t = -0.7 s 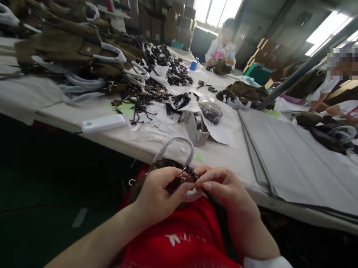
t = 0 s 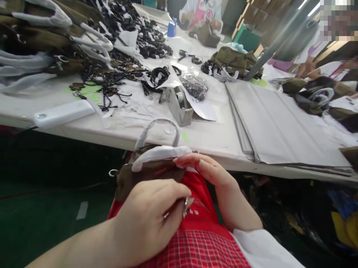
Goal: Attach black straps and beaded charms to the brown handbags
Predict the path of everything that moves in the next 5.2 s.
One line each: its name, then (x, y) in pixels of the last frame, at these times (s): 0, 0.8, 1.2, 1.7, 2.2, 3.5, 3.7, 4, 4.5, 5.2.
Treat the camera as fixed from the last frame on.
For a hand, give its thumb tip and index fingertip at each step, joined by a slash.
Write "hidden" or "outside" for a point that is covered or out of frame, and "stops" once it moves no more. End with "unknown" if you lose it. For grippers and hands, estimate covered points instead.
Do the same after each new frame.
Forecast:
brown handbag with wrapped handles: (147, 175) (133, 175) (132, 174) (132, 176) (132, 175) (131, 176) (130, 177) (139, 173) (144, 173) (152, 172)
beaded leopard-print charm with ring: (186, 206) (173, 175) (172, 175) (179, 177) (177, 174) (177, 177) (175, 183) (195, 179) (193, 182) (184, 171)
left hand: (182, 200)/(189, 201) (179, 165)/(176, 162) (176, 166)/(176, 163) (179, 173)/(178, 177) (178, 167)/(176, 174) (177, 167)/(177, 175) (179, 163)/(179, 172) (190, 158)/(189, 168) (186, 156)/(184, 160) (182, 140)/(174, 144)
right hand: (196, 162)/(179, 160) (181, 176)/(180, 172) (177, 176)/(173, 173) (180, 168)/(181, 176) (177, 172)/(178, 170) (182, 179)/(179, 178) (186, 170)/(182, 175) (195, 163)/(192, 169) (192, 164)/(194, 173) (187, 159)/(188, 167)

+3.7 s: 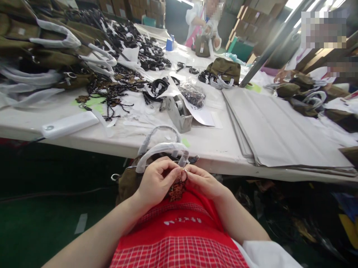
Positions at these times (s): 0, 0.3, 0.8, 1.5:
brown handbag with wrapped handles: (134, 182) (143, 178) (148, 178) (156, 177)
beaded leopard-print charm with ring: (177, 188) (198, 183) (197, 186) (187, 176)
left hand: (181, 168)/(181, 177) (191, 163)/(190, 172) (187, 161)/(185, 165) (183, 145)/(176, 149)
right hand: (187, 174)/(184, 180) (196, 167)/(193, 173) (193, 168)/(195, 177) (188, 164)/(190, 172)

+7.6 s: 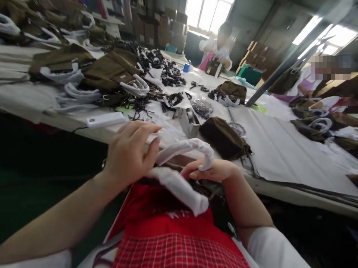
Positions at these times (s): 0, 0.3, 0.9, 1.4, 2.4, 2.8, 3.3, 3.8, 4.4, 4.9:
brown handbag with wrapped handles: (159, 190) (157, 187) (157, 173) (161, 186) (159, 185) (154, 180) stops
left hand: (157, 147)/(161, 137) (152, 175)/(157, 176) (160, 159)/(157, 165) (163, 157)/(161, 159) (154, 158)/(158, 157) (150, 158)/(152, 160) (151, 159)/(153, 160) (152, 160)/(154, 161) (154, 161)/(157, 162) (154, 162)/(156, 163)
right hand: (193, 178)/(180, 181) (179, 160)/(174, 166) (175, 160)/(179, 165) (155, 179)/(154, 184) (160, 179)/(159, 181) (180, 150)/(180, 155) (193, 150)/(192, 151) (200, 146)/(199, 149) (198, 150)/(196, 151) (197, 151)/(196, 151)

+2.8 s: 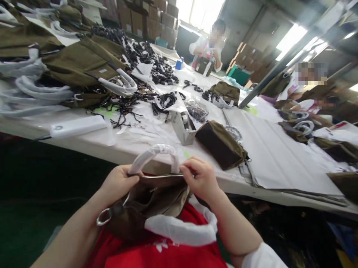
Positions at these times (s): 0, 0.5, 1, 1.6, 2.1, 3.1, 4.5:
brown handbag with wrapped handles: (147, 208) (147, 200) (146, 202) (148, 201) (147, 203) (150, 213) (145, 202)
left hand: (140, 178)/(143, 179) (141, 179)/(145, 180) (143, 180)/(146, 180) (146, 181)/(149, 180) (145, 182)/(148, 182) (150, 184)/(154, 182) (155, 209)/(169, 188)
right hand: (178, 167)/(177, 171) (191, 159)/(189, 160) (198, 154)/(197, 157) (195, 159)/(193, 159) (194, 160)/(194, 160) (154, 194)/(152, 201) (142, 217)/(133, 223)

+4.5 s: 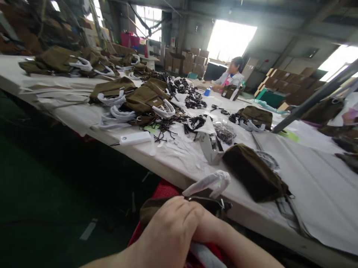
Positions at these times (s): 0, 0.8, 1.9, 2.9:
brown handbag with wrapped handles: (179, 210) (191, 217) (186, 204) (190, 210)
left hand: (189, 219)/(201, 202) (194, 219)/(198, 229) (185, 175)/(183, 182) (190, 185)/(192, 190)
right hand: (175, 225)/(166, 228) (193, 195)/(189, 195) (196, 178)/(195, 180) (199, 183)/(197, 187)

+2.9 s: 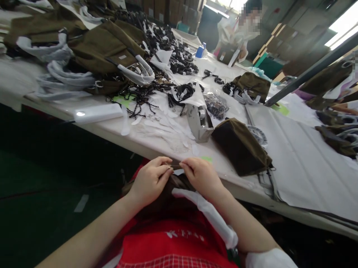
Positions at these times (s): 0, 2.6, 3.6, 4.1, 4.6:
brown handbag with wrapped handles: (171, 195) (162, 192) (145, 189) (152, 184) (159, 179)
left hand: (171, 169)/(174, 173) (151, 170)/(155, 168) (151, 143)/(153, 145) (170, 88)/(168, 84) (170, 61)/(170, 69)
right hand: (181, 166)/(179, 170) (165, 170)/(160, 168) (169, 170)/(164, 180) unknown

